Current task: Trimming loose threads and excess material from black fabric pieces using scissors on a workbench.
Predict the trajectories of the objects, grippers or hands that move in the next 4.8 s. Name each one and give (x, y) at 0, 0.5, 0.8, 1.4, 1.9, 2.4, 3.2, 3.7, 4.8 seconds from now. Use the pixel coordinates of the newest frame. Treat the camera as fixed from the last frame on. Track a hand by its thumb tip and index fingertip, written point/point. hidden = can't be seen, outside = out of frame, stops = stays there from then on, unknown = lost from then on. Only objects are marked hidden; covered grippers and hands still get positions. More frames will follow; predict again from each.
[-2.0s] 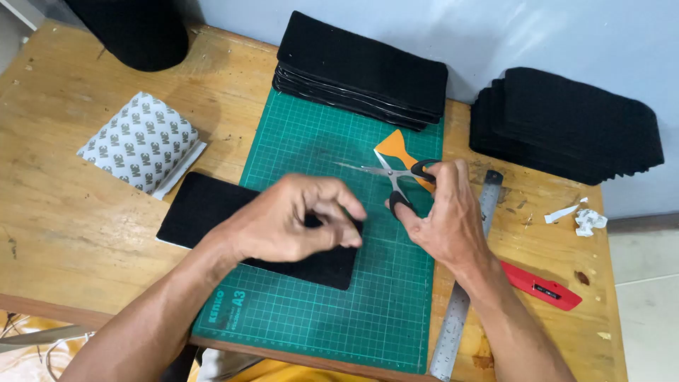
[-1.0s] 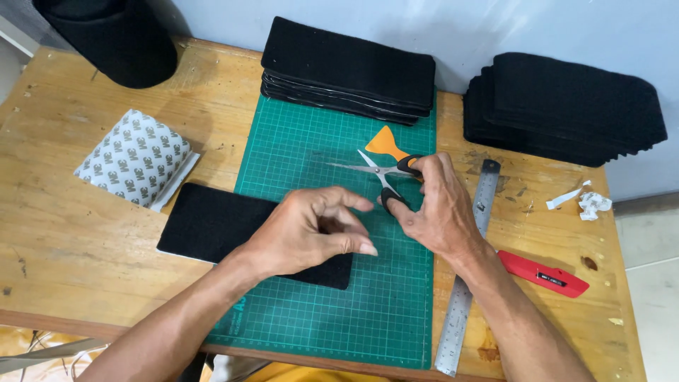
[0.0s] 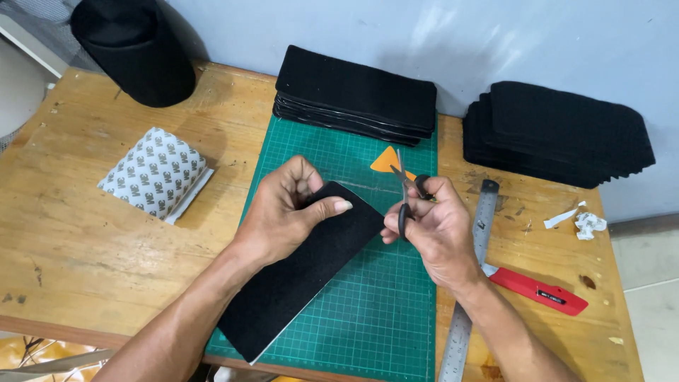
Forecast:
black-handled scissors: (406, 187) (414, 183) (415, 181) (427, 181) (419, 179) (397, 214) (392, 217) (397, 219) (380, 207)
black rectangular fabric piece: (299, 268) (302, 269) (309, 279) (322, 285) (313, 276) (297, 259) (291, 256) (289, 257) (297, 289)
left hand: (342, 202)/(321, 195) (338, 194)/(315, 189) (342, 208)/(319, 198) (351, 215)/(329, 203) (342, 205)/(321, 196) (323, 187)/(299, 175) (318, 186)/(295, 175) (316, 186)/(293, 174) (328, 197)/(340, 166)
right hand: (388, 216)/(412, 194) (392, 212)/(416, 190) (395, 210)/(419, 188) (401, 203)/(430, 181) (398, 206)/(422, 184) (394, 234)/(396, 245) (391, 241)/(402, 254) (393, 242)/(416, 256) (388, 233)/(409, 202)

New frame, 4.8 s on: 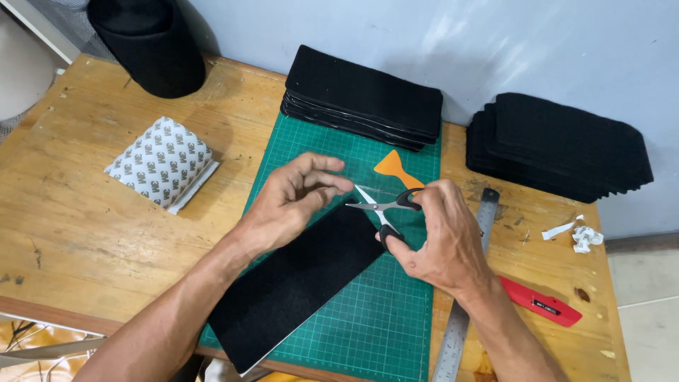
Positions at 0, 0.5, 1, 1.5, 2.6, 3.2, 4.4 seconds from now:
black-handled scissors: (383, 209) (371, 219) (384, 206) (392, 198) (388, 199) (395, 201) (396, 216)
black rectangular fabric piece: (296, 284) (296, 284) (296, 284) (296, 284) (301, 286) (355, 262) (364, 270)
left hand: (333, 196)/(347, 166) (346, 219)/(348, 170) (338, 198)/(337, 164) (345, 222)/(360, 192) (343, 278)/(353, 199) (343, 200)/(335, 193) (346, 217)/(355, 180)
right hand: (389, 235)/(413, 205) (378, 240)/(405, 213) (388, 225)/(418, 203) (395, 217)/(427, 196) (382, 225)/(413, 197) (381, 230)/(417, 192) (393, 214)/(420, 204)

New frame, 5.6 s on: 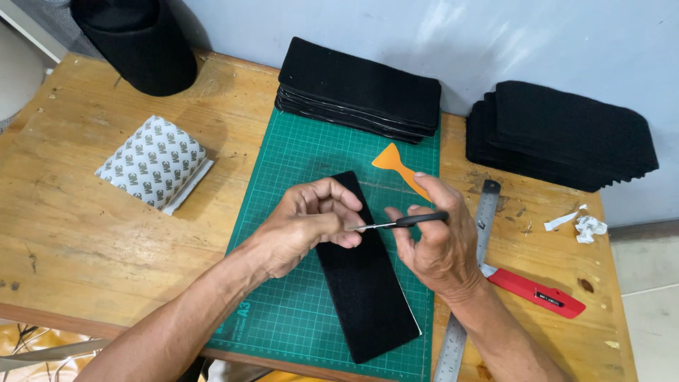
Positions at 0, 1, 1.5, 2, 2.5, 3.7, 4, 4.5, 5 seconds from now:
black-handled scissors: (390, 224) (392, 222) (403, 209) (405, 205) (423, 208) (422, 229) (417, 224) (460, 180) (445, 175)
black rectangular fabric piece: (363, 266) (363, 266) (363, 266) (363, 266) (363, 266) (363, 266) (363, 266) (362, 271) (318, 255)
left hand: (349, 228)/(359, 208) (346, 228)/(360, 207) (347, 207)/(344, 181) (343, 193)/(349, 182) (376, 302)/(390, 242) (385, 244)/(392, 232) (392, 240)/(390, 230) (370, 323)/(409, 266) (366, 244)/(344, 224)
right hand: (386, 206)/(411, 212) (389, 210)/(415, 213) (391, 203)/(428, 195) (394, 206)/(429, 194) (393, 202)/(437, 178) (397, 211)/(454, 201) (398, 206)/(448, 202) (434, 178)/(485, 164) (416, 195)/(451, 168)

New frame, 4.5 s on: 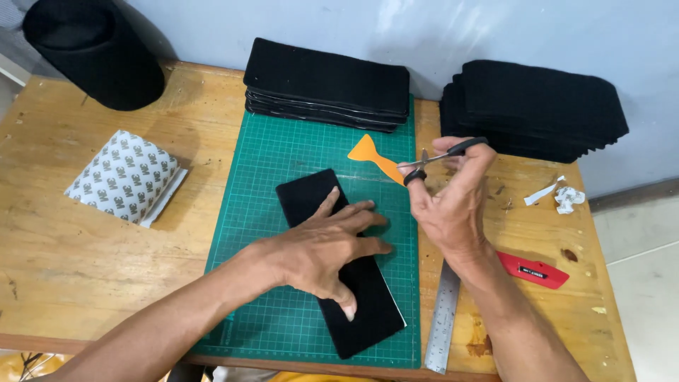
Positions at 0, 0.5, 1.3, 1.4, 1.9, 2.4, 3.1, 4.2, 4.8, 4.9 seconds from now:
black-handled scissors: (429, 162) (416, 160) (408, 163) (432, 148) (430, 155) (397, 177) (398, 174) (414, 165) (380, 184) (374, 191)
black rectangular fabric piece: (342, 262) (298, 251) (318, 217) (331, 193) (329, 141) (259, 124) (266, 133) (281, 145) (271, 141) (273, 143)
left hand: (353, 313)/(389, 253) (344, 236)/(321, 218) (320, 180)/(307, 177) (306, 148)/(293, 151) (347, 182)/(354, 167) (332, 166)/(318, 149) (322, 158)/(311, 138) (333, 175)/(320, 147) (319, 158)/(308, 141) (319, 156)/(306, 139)
right hand: (404, 163)/(450, 144) (389, 183)/(422, 153) (391, 189)/(415, 159) (410, 174)/(437, 149) (396, 176)/(428, 158) (377, 196)/(377, 191) (374, 195)/(379, 181) (389, 186)/(408, 171) (358, 210)/(368, 201) (351, 214)/(357, 211)

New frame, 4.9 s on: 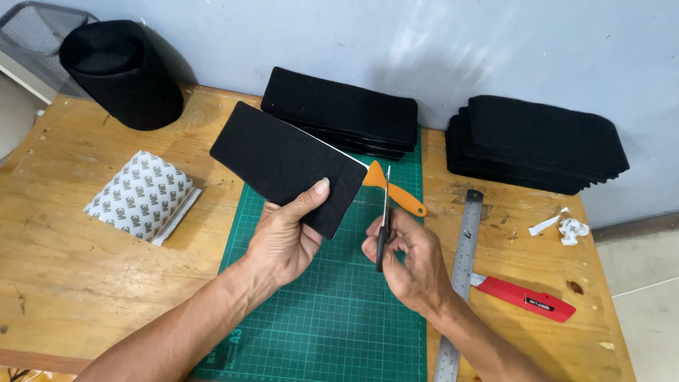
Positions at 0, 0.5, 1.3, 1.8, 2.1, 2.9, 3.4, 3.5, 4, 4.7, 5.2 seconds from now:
black rectangular fabric piece: (290, 168) (266, 137) (278, 155) (279, 157) (276, 155) (272, 149) (271, 148) (273, 149) (271, 139) stops
left hand: (334, 182)/(322, 166) (331, 180)/(315, 153) (341, 192)/(324, 165) (340, 192)/(325, 164) (339, 189)/(322, 161) (334, 186)/(318, 158) (335, 187)/(321, 158) (335, 188)/(320, 157) (333, 185)/(316, 154) (330, 183)/(314, 153) (337, 192)/(321, 159)
right hand: (362, 239)/(367, 235) (380, 242)/(365, 261) (384, 233)/(367, 253) (381, 232)/(367, 253) (378, 233)/(367, 255) (375, 234)/(374, 260) (375, 237)/(373, 260) (374, 237)/(374, 261) (379, 238)/(375, 261) (391, 242)/(367, 268) (388, 240)/(367, 262)

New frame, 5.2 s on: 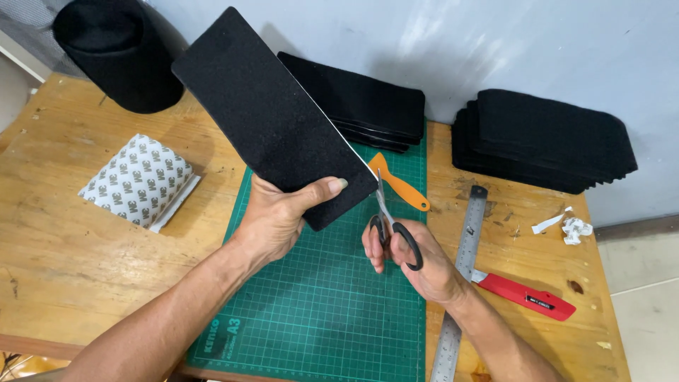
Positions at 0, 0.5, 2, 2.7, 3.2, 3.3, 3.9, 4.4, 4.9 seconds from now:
black-handled scissors: (385, 214) (386, 212) (398, 221) (391, 228) stops
black rectangular fabric piece: (275, 121) (278, 128) (307, 156) stops
left hand: (342, 184)/(327, 149) (341, 183)/(326, 150) (347, 229)/(357, 161) (358, 239)/(363, 173) (357, 240)/(363, 174) stops
right hand: (394, 234)/(370, 256) (393, 233)/(370, 254) (382, 220)/(434, 209) (380, 221)/(429, 211) stops

